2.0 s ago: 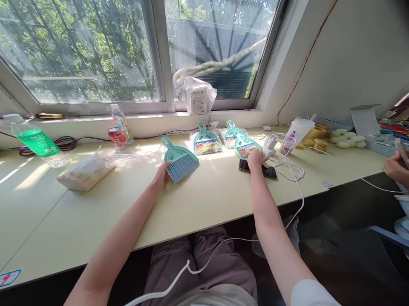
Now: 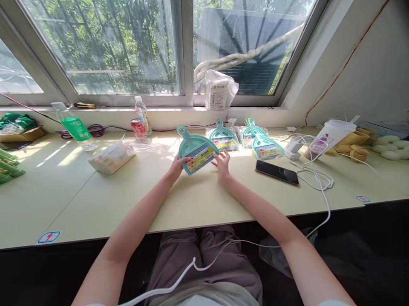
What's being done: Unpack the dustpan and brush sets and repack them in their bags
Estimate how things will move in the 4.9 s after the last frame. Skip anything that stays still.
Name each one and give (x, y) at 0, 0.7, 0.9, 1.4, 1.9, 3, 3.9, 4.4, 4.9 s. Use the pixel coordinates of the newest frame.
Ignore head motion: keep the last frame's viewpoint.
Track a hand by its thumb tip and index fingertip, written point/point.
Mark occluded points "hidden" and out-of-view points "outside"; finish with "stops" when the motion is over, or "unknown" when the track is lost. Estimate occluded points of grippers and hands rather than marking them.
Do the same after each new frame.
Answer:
right hand: (214, 153)/(221, 149) (211, 154)/(213, 153) (214, 152)/(215, 153) (212, 153)/(214, 153) (214, 154)/(218, 152) (216, 151)/(216, 150) (206, 158)/(207, 156) (203, 160)/(203, 159) (203, 162)/(204, 160)

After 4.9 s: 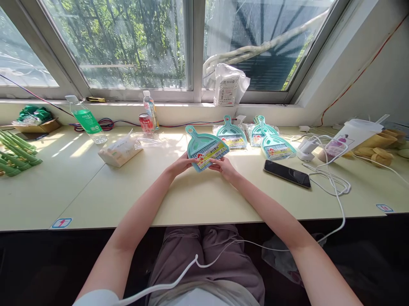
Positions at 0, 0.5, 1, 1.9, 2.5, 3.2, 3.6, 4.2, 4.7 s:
teal dustpan: (205, 148) (205, 148) (210, 146) (213, 142) (212, 142) (211, 146) (206, 151) (203, 156) (202, 150)
small teal hand brush: (206, 149) (205, 149) (210, 147) (213, 143) (212, 143) (211, 147) (206, 151) (204, 156) (203, 150)
clear plastic bag: (151, 141) (151, 141) (151, 141) (151, 141) (151, 141) (157, 143) (162, 145) (170, 139) (180, 131)
left hand: (199, 160)/(201, 150) (194, 160)/(198, 153) (193, 146)/(189, 141) (198, 150)/(199, 153) (200, 154)/(198, 153) (175, 153)/(173, 151) (180, 156)/(175, 150) (172, 146)/(175, 145) (173, 138)/(162, 136)

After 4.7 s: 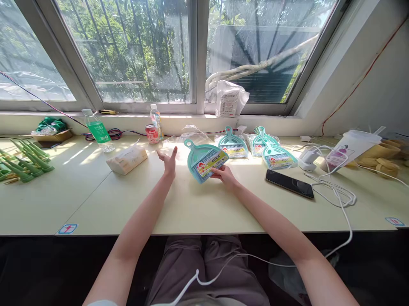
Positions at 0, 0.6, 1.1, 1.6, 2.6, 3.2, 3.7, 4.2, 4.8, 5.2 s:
teal dustpan: (205, 159) (208, 158) (212, 152) (213, 151) (199, 168) (206, 161) (213, 155) (216, 154) (216, 157) (210, 156)
small teal hand brush: (206, 160) (208, 158) (213, 153) (214, 151) (201, 168) (207, 161) (214, 156) (216, 155) (216, 157) (211, 157)
colorful paper label card: (211, 164) (212, 163) (217, 158) (217, 158) (207, 171) (213, 165) (217, 161) (220, 161) (219, 162) (214, 162)
clear plastic bag: (184, 141) (198, 146) (200, 143) (197, 150) (190, 163) (201, 154) (209, 152) (213, 153) (214, 156) (209, 156)
left hand: (177, 148)/(167, 146) (196, 157)/(199, 154) (197, 155)/(208, 157) unknown
right hand: (210, 169)/(210, 165) (210, 167)/(211, 165) (215, 163)/(216, 162) (215, 163)/(217, 161) (204, 176)/(206, 173) (209, 170)/(210, 168) (214, 165)/(216, 163) (216, 164)/(218, 162) (217, 166)/(220, 163) (213, 166)/(216, 163)

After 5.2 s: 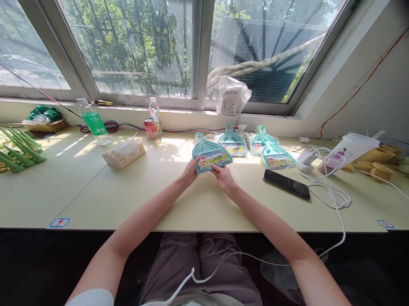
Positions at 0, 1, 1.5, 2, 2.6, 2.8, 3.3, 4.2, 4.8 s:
teal dustpan: (210, 154) (214, 147) (209, 148) (187, 162) (206, 149) (194, 153) (199, 157) (214, 148) (233, 143)
small teal hand brush: (210, 155) (214, 149) (209, 149) (187, 163) (207, 150) (194, 153) (199, 157) (214, 149) (232, 144)
colorful paper label card: (213, 161) (217, 156) (211, 156) (192, 171) (209, 158) (196, 158) (199, 163) (215, 158) (232, 153)
clear plastic bag: (209, 154) (214, 149) (209, 150) (189, 165) (207, 153) (194, 155) (199, 158) (214, 149) (233, 145)
left hand: (203, 155)/(207, 156) (210, 160)/(209, 157) (204, 158)/(203, 154) (199, 158)/(210, 154) (200, 156)/(202, 155) (187, 158)/(188, 154) (193, 160)/(195, 158) (208, 169)/(201, 156) (222, 156)/(221, 148)
right hand: (212, 164)/(215, 161) (216, 162)/(219, 158) (219, 159)/(219, 158) (205, 168)/(204, 167) (217, 159)/(218, 159) (221, 158)/(219, 158) (214, 163)/(209, 164) (226, 157)/(228, 149) (244, 156)/(247, 148)

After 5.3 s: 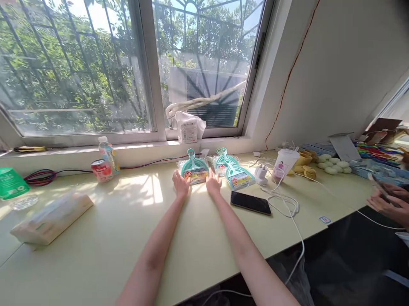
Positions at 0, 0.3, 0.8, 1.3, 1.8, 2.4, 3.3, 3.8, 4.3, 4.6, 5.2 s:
teal dustpan: (194, 168) (194, 171) (197, 179) (197, 179) (197, 179) (197, 179) (197, 179) (197, 179) (197, 179) (198, 183) (179, 195)
small teal hand brush: (194, 169) (194, 172) (197, 180) (197, 180) (197, 180) (197, 180) (197, 180) (197, 180) (197, 180) (198, 184) (180, 196)
colorful paper label card: (196, 177) (195, 178) (199, 188) (199, 188) (199, 188) (199, 188) (199, 188) (199, 188) (199, 188) (200, 192) (183, 207)
clear plastic bag: (194, 170) (194, 173) (197, 180) (197, 180) (197, 180) (197, 180) (197, 180) (197, 180) (197, 180) (198, 184) (179, 197)
right hand: (208, 179)/(211, 170) (211, 179)/(207, 171) (223, 190)/(216, 182) (224, 189)/(217, 183) (222, 189)/(216, 183) (215, 187)/(213, 185) (213, 191)/(213, 185) (212, 192)/(214, 183) (212, 193)/(216, 185) (212, 193)/(213, 189) (198, 197)/(195, 193)

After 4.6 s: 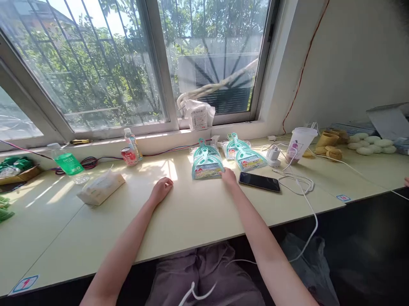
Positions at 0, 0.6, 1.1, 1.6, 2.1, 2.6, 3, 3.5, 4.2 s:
teal dustpan: (207, 163) (189, 172) (182, 177) (180, 172) (188, 176) (188, 177) (193, 174) (200, 167) (183, 176)
small teal hand brush: (207, 164) (190, 173) (182, 179) (181, 173) (189, 177) (189, 177) (193, 174) (201, 168) (184, 178)
colorful paper label card: (208, 171) (192, 181) (184, 190) (185, 177) (194, 181) (194, 182) (198, 179) (203, 173) (197, 177)
clear plastic bag: (207, 164) (189, 174) (181, 180) (182, 179) (186, 179) (183, 177) (168, 173) (129, 178) (137, 182)
left hand: (171, 185)/(171, 187) (174, 176)/(177, 174) (174, 178)/(175, 179) (170, 176)/(171, 177) (175, 179)/(180, 179) (174, 180)/(177, 180) (158, 176)/(160, 175) (132, 187)/(117, 185) (173, 176)/(174, 172)
right hand: (220, 172)/(221, 169) (206, 175)/(204, 171) (190, 183)/(188, 185) (193, 180)/(192, 185) (198, 177)/(202, 172) (198, 179)/(199, 173) (202, 176)/(203, 171) (208, 172)/(211, 168) (201, 174)/(198, 177)

